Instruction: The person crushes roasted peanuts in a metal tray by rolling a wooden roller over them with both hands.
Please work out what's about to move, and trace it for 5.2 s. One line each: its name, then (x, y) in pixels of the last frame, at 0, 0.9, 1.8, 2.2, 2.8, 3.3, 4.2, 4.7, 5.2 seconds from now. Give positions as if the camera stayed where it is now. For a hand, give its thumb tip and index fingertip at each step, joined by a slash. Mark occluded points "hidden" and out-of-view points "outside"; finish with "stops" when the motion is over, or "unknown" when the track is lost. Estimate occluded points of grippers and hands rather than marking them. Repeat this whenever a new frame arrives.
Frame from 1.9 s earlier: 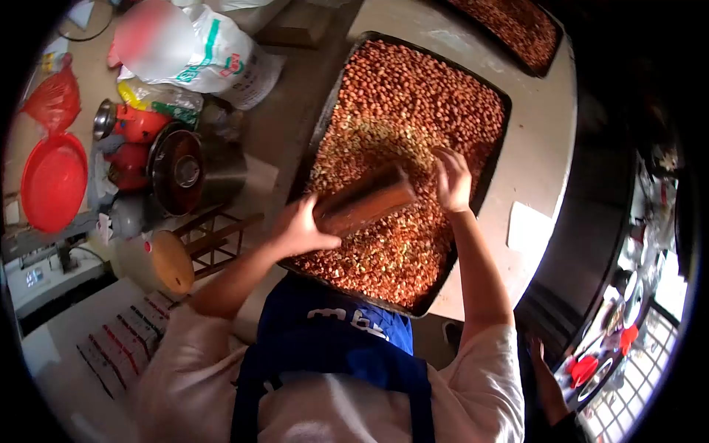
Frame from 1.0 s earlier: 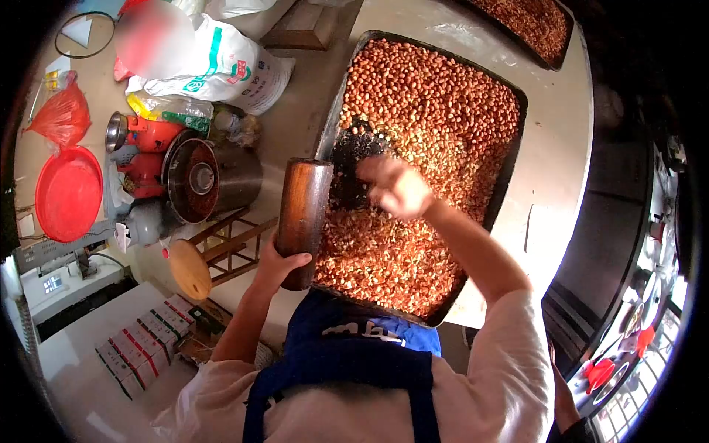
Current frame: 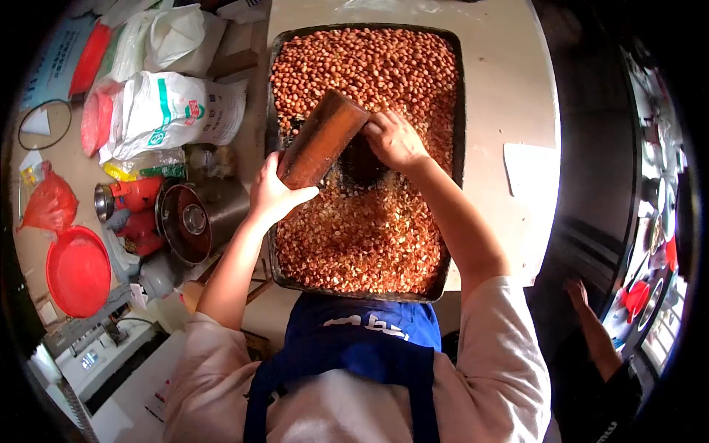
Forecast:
wooden roller: (322, 141) (390, 188) (358, 198) (358, 198) (358, 198) (348, 172) (345, 153) (376, 191) (371, 128)
left hand: (313, 189)/(284, 155) (355, 198)/(372, 150) (321, 83)/(304, 53) (348, 101)/(333, 73) (353, 140)/(326, 97) (333, 152)/(304, 114) (340, 136)/(308, 91) (357, 212)/(355, 174) (363, 104)/(322, 69)
right hand: (373, 136)/(368, 129) (394, 234)/(397, 211) (397, 60)/(414, 33) (380, 83)/(388, 60) (373, 101)/(393, 73) (365, 143)/(390, 108) (358, 121)/(389, 108) (401, 211)/(411, 172) (376, 91)/(399, 52)

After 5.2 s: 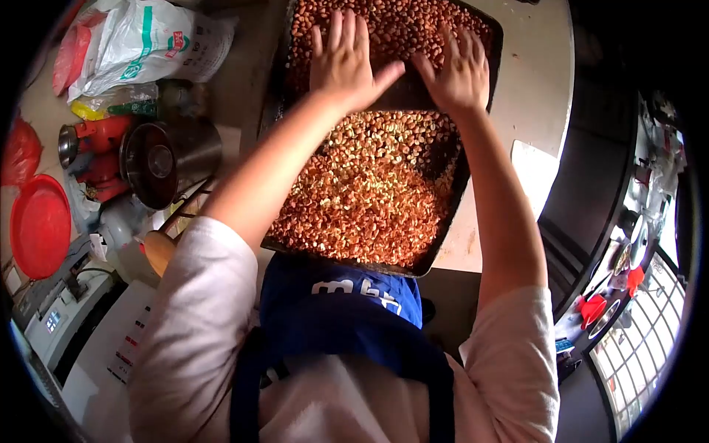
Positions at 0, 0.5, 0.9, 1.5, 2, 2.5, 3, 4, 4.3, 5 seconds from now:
wooden roller: (401, 92) (410, 88) (411, 123) (342, 65) (333, 108) (333, 109) (336, 101) (348, 79) (356, 101) (416, 100)
left hand: (399, 64)/(360, 14) (407, 58)/(370, 7) (388, 131)/(404, 94) (333, 18)/outside (318, 122)/(300, 72) (322, 137)/(304, 71) (328, 123)/(312, 67) (342, 49)/(314, 7) (327, 120)/(338, 67) (409, 109)/(403, 62)
right hand: (416, 54)/(451, 24) (417, 46)/(445, 37) (423, 145)/(449, 99) (365, 33)/(405, 2) (352, 130)/(370, 85) (348, 133)/(377, 92) (351, 119)/(383, 74) (372, 46)/(409, 20) (382, 126)/(390, 83) (429, 99)/(454, 86)

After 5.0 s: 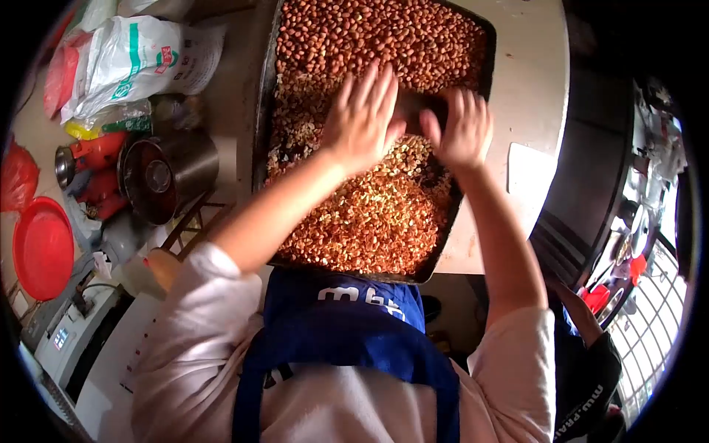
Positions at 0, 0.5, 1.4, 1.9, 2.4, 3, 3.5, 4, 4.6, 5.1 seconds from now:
wooden roller: (410, 113) (416, 83) (337, 60) (367, 68) (395, 94) (417, 92) (410, 119) (417, 106) (339, 57) (343, 75)
left hand: (403, 123)/(395, 75) (415, 53)/outside (322, 13)/outside (364, 28)/outside (395, 92)/(373, 34) (410, 93)/(404, 42) (404, 160)/(403, 106) (401, 130)/(405, 73) (330, 22)/outside (331, 56)/(300, 8)
right hand: (423, 111)/(448, 95) (429, 42)/(452, 43) (357, 11)/outside (384, 32)/(430, 9) (416, 80)/(445, 62) (437, 80)/(465, 59) (430, 137)/(454, 110) (424, 124)/(449, 79) (346, 30)/outside (351, 58)/(385, 19)

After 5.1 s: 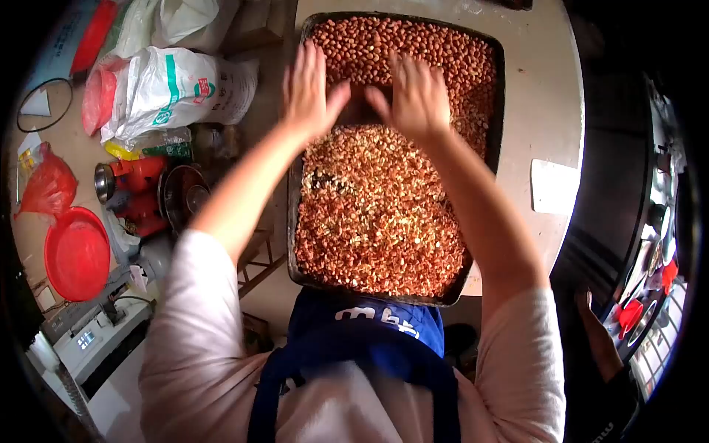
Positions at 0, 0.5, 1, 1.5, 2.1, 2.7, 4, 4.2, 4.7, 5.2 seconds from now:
wooden roller: (363, 106) (383, 98) (396, 119) (361, 84) (361, 83) (401, 127) (435, 94) (433, 106) (431, 91) (437, 127)
left hand: (351, 89)/(319, 46) (380, 67)/(342, 24) (371, 144)/(371, 93) (330, 32)/(287, 11) (339, 38)/(297, 13) (400, 141)/(374, 83) (429, 74)/(397, 24) (438, 97)/(406, 45) (418, 52)/(378, 11) (407, 146)/(419, 100)
right hand: (368, 90)/(395, 51) (399, 65)/(436, 42) (425, 141)/(427, 92) (376, 36)/outside (375, 34)/outside (411, 138)/(437, 94) (441, 55)/(459, 38) (446, 82)/(476, 61) (440, 43)/(458, 27) (456, 154)/(466, 109)

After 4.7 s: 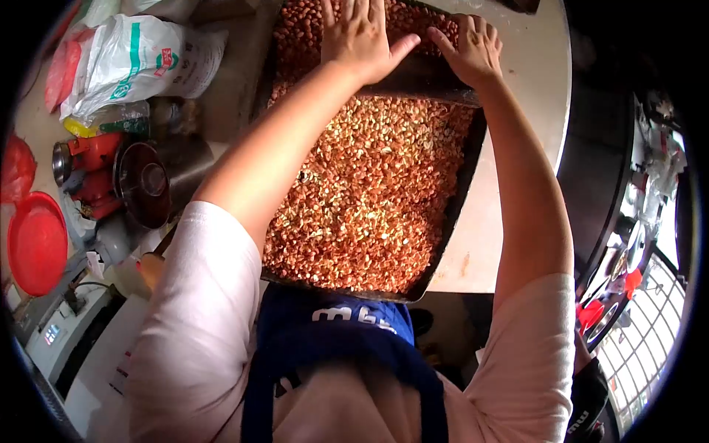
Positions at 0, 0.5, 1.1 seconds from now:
wooden roller: (419, 80) (419, 120) (417, 82)
left hand: (415, 36)/outside (383, 137)/(403, 88) (401, 31)/outside
right hand: (435, 31)/(458, 18) (437, 150)/(454, 104) (445, 28)/(470, 9)

